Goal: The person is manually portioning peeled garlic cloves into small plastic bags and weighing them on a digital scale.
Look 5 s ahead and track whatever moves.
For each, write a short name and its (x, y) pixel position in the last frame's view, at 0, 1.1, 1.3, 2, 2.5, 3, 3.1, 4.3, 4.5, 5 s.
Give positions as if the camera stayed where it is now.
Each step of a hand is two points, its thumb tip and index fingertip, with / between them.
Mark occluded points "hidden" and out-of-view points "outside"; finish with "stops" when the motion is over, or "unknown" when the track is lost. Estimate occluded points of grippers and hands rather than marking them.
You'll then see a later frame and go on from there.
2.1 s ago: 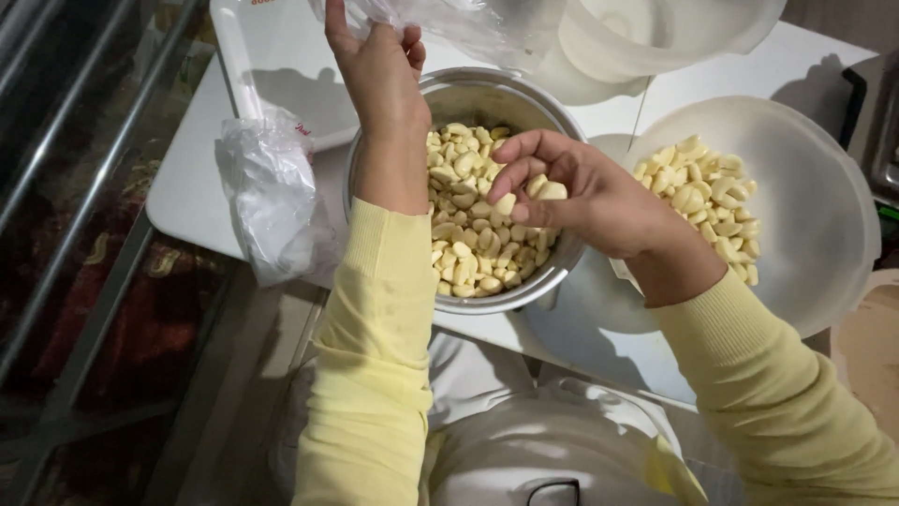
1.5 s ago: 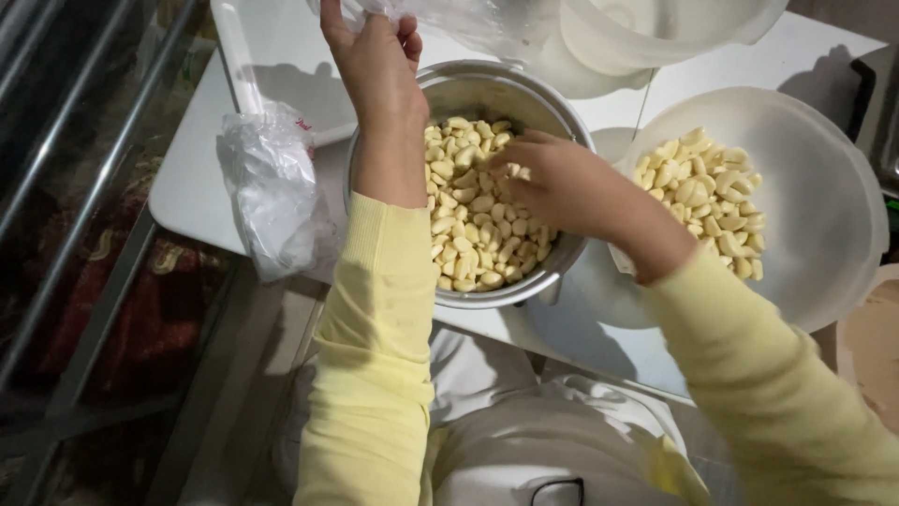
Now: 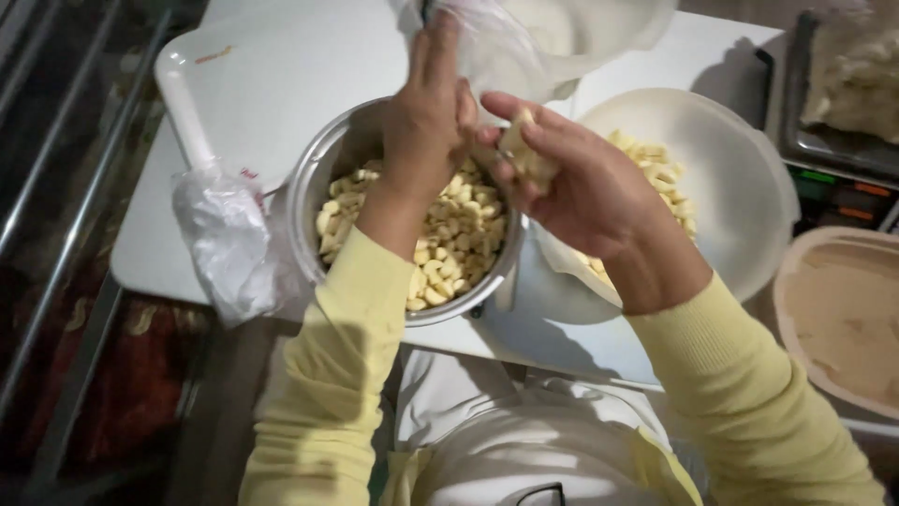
small open clear plastic bag: (492, 49) (489, 85) (488, 113) (505, 129) (466, 128) (407, 147) (383, 131) (354, 119) (366, 115) (479, 120)
handful of peeled garlic cloves: (525, 150) (498, 118) (523, 125) (532, 141) (478, 113) hidden hidden hidden hidden hidden
left hand: (460, 84)/(449, 14) (490, 135)/(506, 13) (478, 151)/(497, 51) (496, 169)/(518, 65) (457, 135)/(461, 28) (380, 74)/(353, 83) (366, 72)/(342, 81) (269, 67)/(264, 74) (276, 58)/(274, 63) (439, 34)/outside
right hand: (518, 130)/(488, 104) (497, 74)/(468, 84) (534, 104)/(500, 96) (545, 114)/(518, 121) (495, 65)/(466, 93) (481, 47)/(488, 43) (496, 75)/(487, 64) (436, 227)/(421, 214) (421, 205)/(403, 197) (587, 177)/(557, 175)

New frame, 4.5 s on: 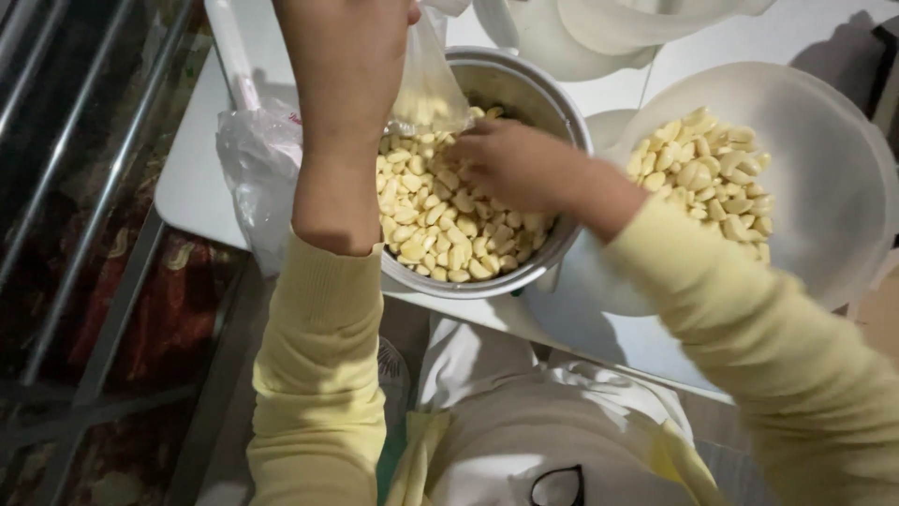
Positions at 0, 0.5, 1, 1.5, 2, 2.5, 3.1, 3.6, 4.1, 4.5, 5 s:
small open clear plastic bag: (427, 77) (583, 99) (822, 140) (753, 190) (725, 188) (707, 183) (716, 189) (734, 236) (708, 177) (690, 252) (701, 244)
left hand: (335, 2)/(334, 8) outside (769, 93)/outside (737, 198)/(779, 95) (690, 186)/(715, 81) (663, 188)/(681, 86) (676, 207)/(680, 103) (714, 216)/(754, 110) (698, 204)/(701, 97) (646, 231)/(679, 207) outside
right hand: (468, 179)/(448, 169) (660, 166)/(626, 161) (710, 198)/(703, 165) (764, 194)/(770, 152) (735, 228)/(723, 214) (703, 246)/(663, 235) (793, 201)/(756, 185) (723, 192)/(684, 182) (732, 192)/(723, 115) (831, 245)/(825, 196) outside

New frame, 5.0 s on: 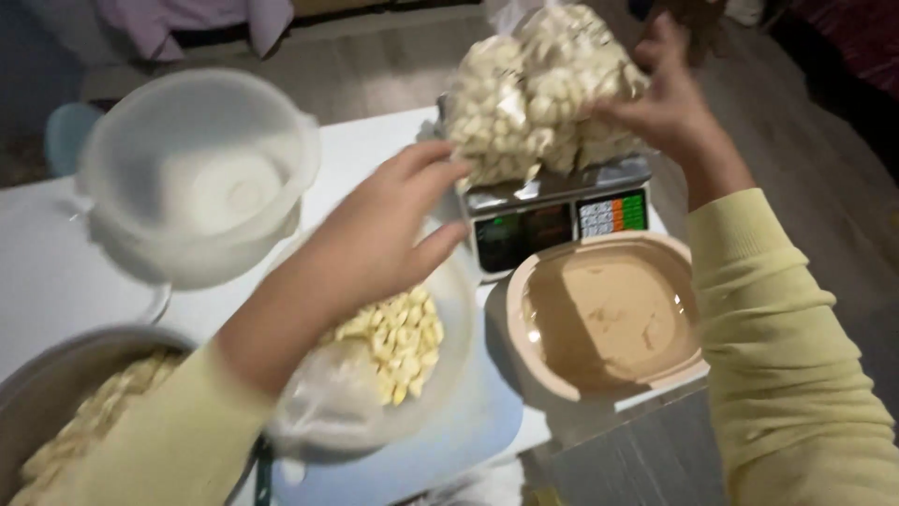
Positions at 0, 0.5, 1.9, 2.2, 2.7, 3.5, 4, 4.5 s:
tied bag of garlic marked 502g: (506, 91) (581, 47) (110, 63) (179, 146) (188, 155) stops
tied bag of garlic marked 500g: (573, 63) (573, 63) (573, 63) (573, 63) (495, 106) (506, 90) (328, 93) (248, 165)
left hand: (462, 226)/(464, 163) (596, 27)/(531, 59) (222, 95)/(170, 55) (251, 168)/(202, 142) (287, 126)/(271, 79) (510, 56)/(473, 76) (321, 68)/(293, 52) (253, 158)/(204, 105)
right hand: (590, 105)/(661, 20) (578, 133)/(601, 61) (284, 109)/(285, 23) (493, 41)/(507, 2) (471, 155)/(510, 56) (500, 145)/(520, 51) (349, 179)/(327, 61) (519, 103)/(527, 50)

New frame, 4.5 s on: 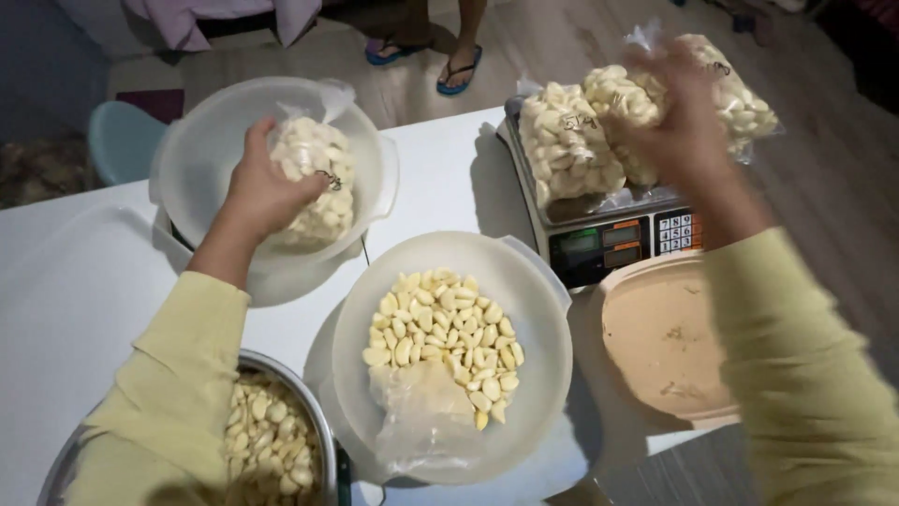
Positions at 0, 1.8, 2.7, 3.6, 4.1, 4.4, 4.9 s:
tied bag of garlic marked 500g: (312, 180) (330, 183) stops
tied bag of garlic marked 500g: (723, 91) (653, 99) (240, 172) (225, 182) stops
tied bag of garlic marked 512g: (569, 143) (569, 143) (569, 143) (555, 125) (537, 153) (373, 111) (293, 107)
left hand: (323, 175)/(271, 118) (663, 156)/(644, 121) (264, 168)/(246, 155) (539, 149)/(518, 133) (541, 140)/(502, 152) (363, 88)/(337, 94) (293, 93)/(214, 108)
right hand: (609, 117)/(624, 59) (626, 137)/(650, 93) (620, 118)/(625, 98) (544, 169)/(573, 98) (590, 139)/(611, 87) (611, 137)/(640, 82) (614, 141)/(646, 88)

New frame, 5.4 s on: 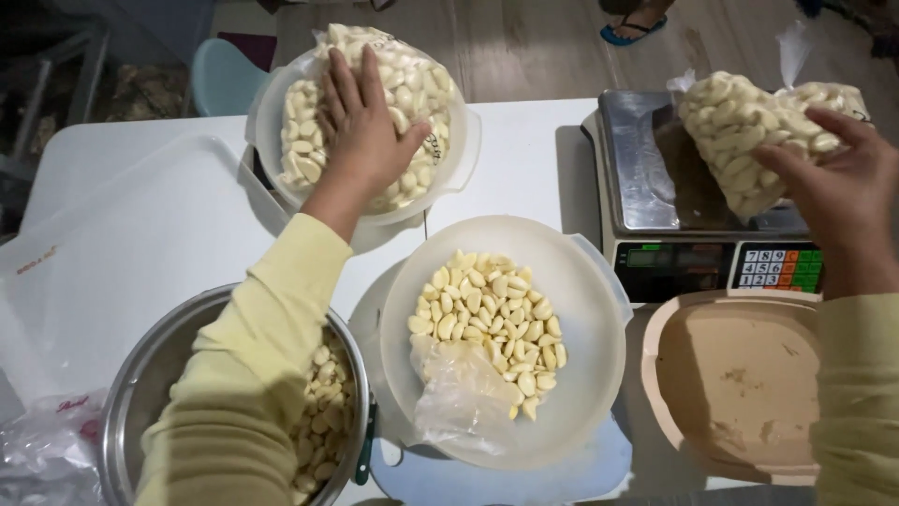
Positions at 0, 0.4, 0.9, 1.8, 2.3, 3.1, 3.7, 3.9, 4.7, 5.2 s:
tied bag of garlic marked 512g: (393, 77) (360, 74) stops
tied bag of peeled garlic: (744, 138) (644, 139) (328, 159) (365, 143) (406, 146) (398, 159) stops
tied bag of garlic marked 502g: (829, 112) (829, 112) (829, 112) (829, 112) (829, 112) (805, 141) (741, 171) (702, 151) (327, 134) (322, 137)
left hand: (424, 119)/(358, 46) (401, 106)/(376, 66) (336, 178)/(313, 97) (391, 186)/(345, 163) (439, 202)/(395, 113) (473, 214)/(459, 121) (736, 171)/(684, 159) (704, 151)/(621, 119) (281, 126)/(261, 113) (359, 201)/(238, 98)
right hand: (757, 147)/(803, 110) (699, 142)/(710, 114) (391, 160)/(381, 104) (440, 126)/(421, 58) (455, 133)/(440, 82) (770, 153)/(831, 114) (729, 189)/(790, 150) (688, 177)/(755, 130) (303, 155)/(306, 95) (377, 116)/(381, 50)

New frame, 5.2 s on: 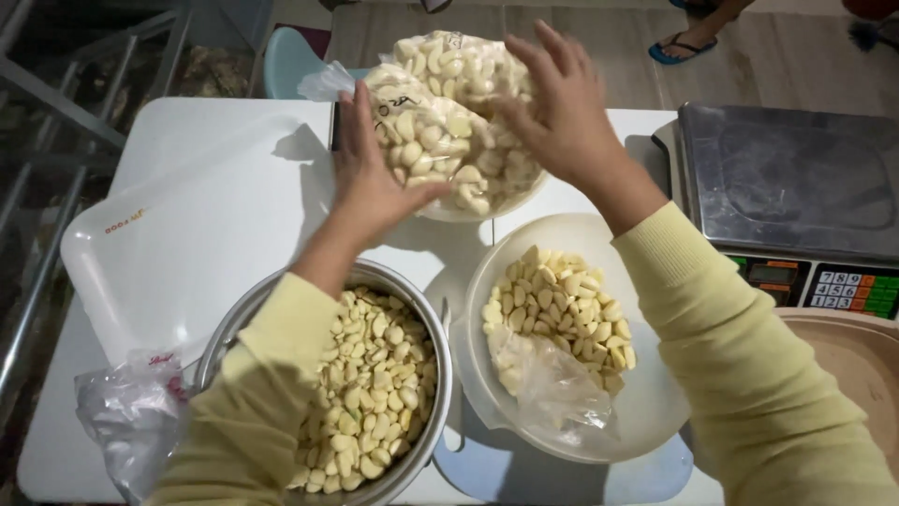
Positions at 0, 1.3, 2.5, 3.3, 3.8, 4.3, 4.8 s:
small open clear plastic bag: (551, 385) (551, 385) (569, 404) (538, 369) (510, 327) stops
tied bag of garlic marked 502g: (419, 129) (454, 153) (448, 196) stops
left hand: (446, 193)/(352, 86) (487, 92)/(480, 38) (583, 434)/(558, 410) (556, 350)/(552, 354) (499, 323)/(482, 292) (481, 333)/(459, 305) (485, 335)/(463, 306)
right hand: (487, 111)/(498, 49) (510, 211)/(535, 113) (612, 473)/(624, 456) (652, 448)/(656, 438) (579, 370)/(557, 353) (626, 361)/(595, 353) (556, 356)/(550, 344)

